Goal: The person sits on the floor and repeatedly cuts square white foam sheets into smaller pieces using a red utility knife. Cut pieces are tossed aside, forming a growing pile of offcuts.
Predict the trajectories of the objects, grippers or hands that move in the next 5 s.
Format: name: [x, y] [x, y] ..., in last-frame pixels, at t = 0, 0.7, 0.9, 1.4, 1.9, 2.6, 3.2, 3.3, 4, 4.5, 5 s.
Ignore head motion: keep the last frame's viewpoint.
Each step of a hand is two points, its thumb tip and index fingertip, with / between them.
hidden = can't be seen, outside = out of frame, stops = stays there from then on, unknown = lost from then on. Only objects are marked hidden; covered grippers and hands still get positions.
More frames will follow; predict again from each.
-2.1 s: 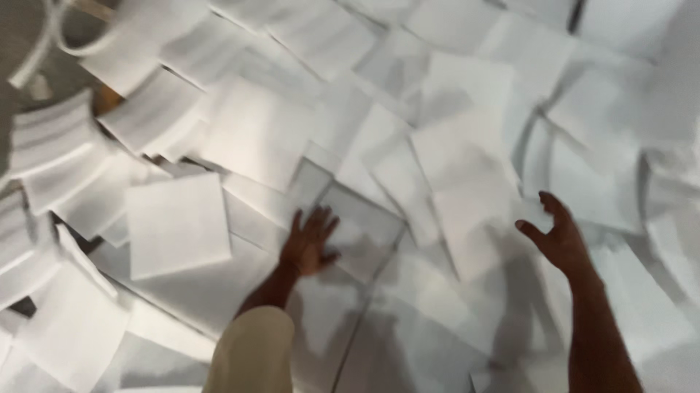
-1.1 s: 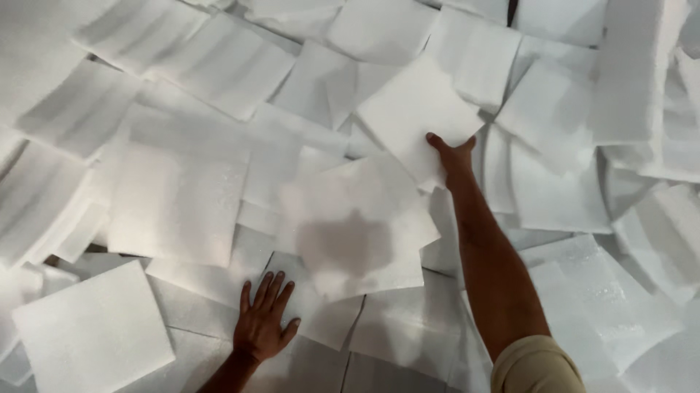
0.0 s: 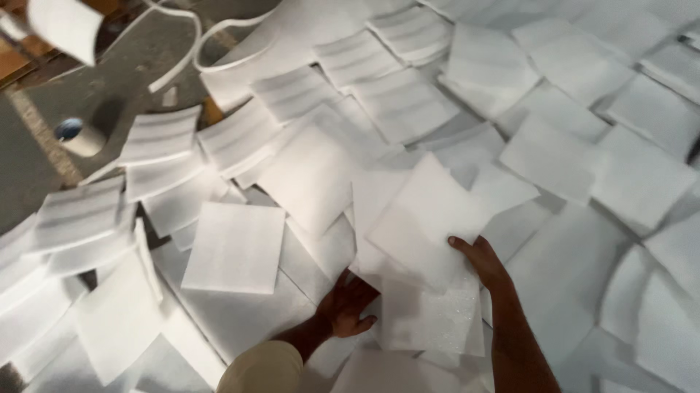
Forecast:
stack of white foam sheets: hidden hidden hidden hidden hidden hidden hidden hidden outside [607, 319] [623, 352]
loose bunch of white foam sheets: [421, 224] [467, 293] outside outside outside outside outside outside outside outside outside
left hand: [373, 321]/[377, 290] [372, 335]/[378, 307] [377, 345]/[385, 314] outside/[484, 363] outside outside outside outside outside outside outside
right hand: [449, 238]/[459, 236] [523, 353]/[516, 335] outside outside outside outside outside outside outside [670, 389]/outside outside

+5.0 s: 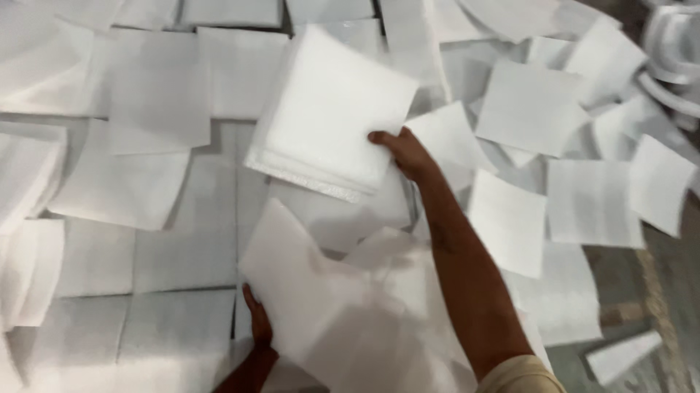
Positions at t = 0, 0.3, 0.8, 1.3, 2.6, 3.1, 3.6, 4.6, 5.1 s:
stack of white foam sheets: [334, 115] [427, 160] [634, 279] [467, 246] stops
loose bunch of white foam sheets: [345, 306] [336, 348] [346, 324] hidden hidden hidden hidden hidden hidden
left hand: [303, 314]/[277, 279] [290, 292]/[260, 272] [243, 237]/[274, 235] [262, 200]/[270, 184] [395, 323]/[383, 282] outside outside outside outside
right hand: [372, 137]/[377, 128] [472, 196]/[476, 188] [637, 315]/[636, 297] [540, 375]/[548, 350] outside outside outside outside outside

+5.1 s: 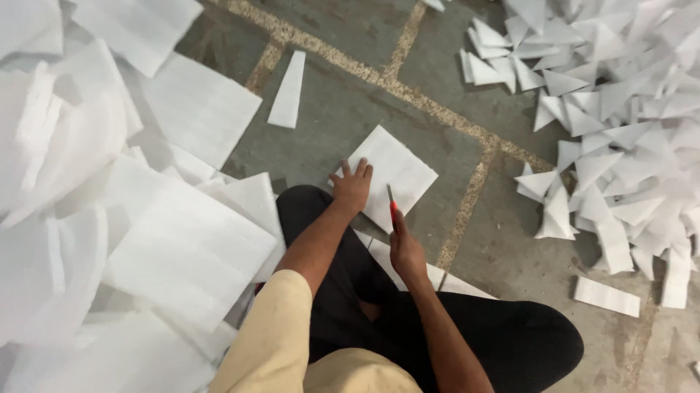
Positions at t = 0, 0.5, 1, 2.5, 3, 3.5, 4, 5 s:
red utility knife: [394, 211] [381, 141] [380, 143] [379, 144] [399, 269] [392, 185] [388, 166] [390, 173]
left hand: [361, 189]/[368, 165] [366, 185]/[369, 164] [367, 187]/[369, 165] [369, 210]/[368, 171] [373, 220]/[372, 177] [378, 213]/[372, 173] [377, 211]/[373, 172] [378, 205]/[375, 168]
right hand: [394, 234]/[401, 208] [383, 169]/[385, 143] [385, 168]/[384, 145] [384, 164]/[384, 143] [405, 292]/[403, 265] [395, 208]/[399, 184] [392, 190]/[393, 168] [392, 197]/[396, 174]

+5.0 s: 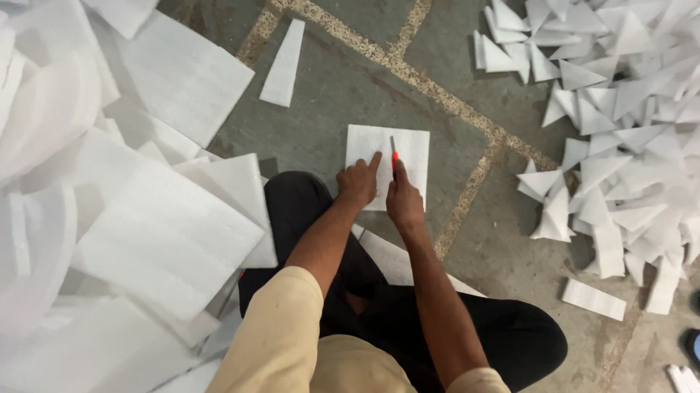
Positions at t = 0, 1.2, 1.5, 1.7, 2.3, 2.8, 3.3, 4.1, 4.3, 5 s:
red utility knife: [395, 159] [435, 205] [428, 212] [423, 215] [402, 242] [411, 238] [412, 244] [461, 242] [446, 232] [428, 219]
square white foam sheet: [387, 167] [400, 188] [407, 201] [403, 198] [382, 193] [391, 237] [380, 263] hidden hidden hidden
square white foam sheet: [167, 231] [167, 231] [167, 231] [167, 231] [167, 231] [167, 231] [167, 231] [167, 231] [149, 254] [373, 175]
left hand: [378, 190]/[378, 151] [371, 188]/[361, 156] [410, 199]/[404, 178] [408, 210]/[404, 193] [376, 197]/[374, 176] [381, 253]/[390, 220] [387, 262]/[388, 225] [420, 263]/[429, 208] [250, 278]/[218, 217] [371, 212]/[394, 191]
right hand: [394, 184]/[400, 160] [424, 220]/[425, 219] [418, 214]/[416, 207] [413, 221]/[412, 206] [386, 247]/[399, 236] [391, 258]/[400, 240] [403, 255]/[414, 245] [448, 239]/[444, 243] [431, 234]/[427, 240] [416, 234]/[427, 221]

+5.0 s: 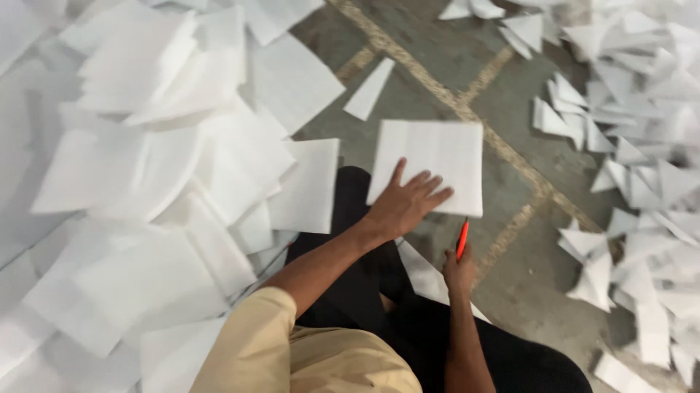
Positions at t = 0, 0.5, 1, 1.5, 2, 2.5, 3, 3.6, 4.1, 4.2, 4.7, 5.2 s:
red utility knife: [463, 239] [465, 230] [444, 208] [443, 147] [440, 183] [440, 240] [443, 162] [437, 200] [440, 221] [444, 198] [444, 166] [432, 249]
square white foam sheet: [428, 167] [428, 158] [436, 180] stops
left hand: [419, 202]/[442, 188] [424, 197]/[420, 178] [415, 181]/[423, 163] [420, 177]/[426, 161] [420, 180]/[426, 161] [417, 191]/[418, 184] [417, 191]/[425, 169] [417, 192]/[426, 166] [423, 206]/[423, 174] [422, 207]/[425, 171] [421, 204]/[425, 170] [418, 191]/[417, 181]
right hand: [450, 250]/[460, 242] [457, 243]/[468, 231] [439, 229]/[452, 208] [438, 168]/[446, 147] [438, 202]/[442, 180] [438, 265]/[446, 243] [439, 182]/[447, 161] [438, 219]/[441, 198] [438, 244]/[446, 225] [440, 220]/[448, 201] [441, 186]/[446, 169] [432, 275]/[438, 251]

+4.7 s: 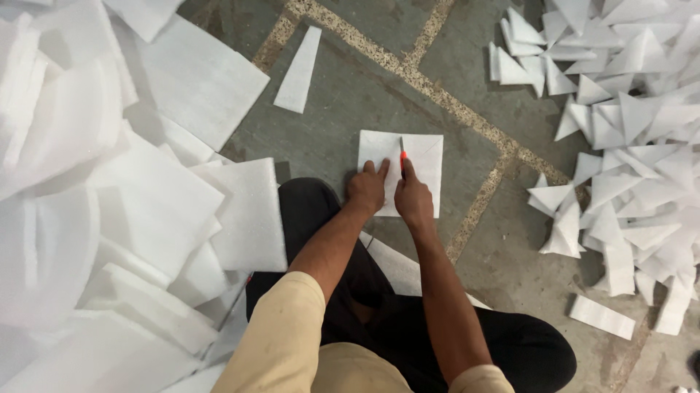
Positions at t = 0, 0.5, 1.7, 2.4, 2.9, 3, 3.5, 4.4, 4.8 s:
red utility knife: [404, 158] [399, 257] [400, 218] [439, 245] [425, 254] [421, 250] [395, 287] [467, 289] [409, 279]
square white foam sheet: [400, 174] [397, 170] [396, 166] [400, 225] [402, 238] [397, 240] [375, 256] [372, 247] [388, 280]
left hand: [384, 199]/[384, 159] [379, 183]/[378, 172] [379, 176]/[387, 149] [378, 213]/[369, 179] [396, 233]/[395, 219] [387, 234]/[390, 221] [376, 250]/[382, 231] [368, 248]/[364, 210] [392, 304]/[395, 259]
right hand: [402, 183]/[407, 160] [401, 286]/[406, 258] [400, 241]/[405, 215] [425, 248]/[422, 254] [405, 256]/[401, 246] [399, 257]/[396, 249] [377, 287]/[395, 276] [441, 293]/[456, 293] [405, 289]/[417, 274]

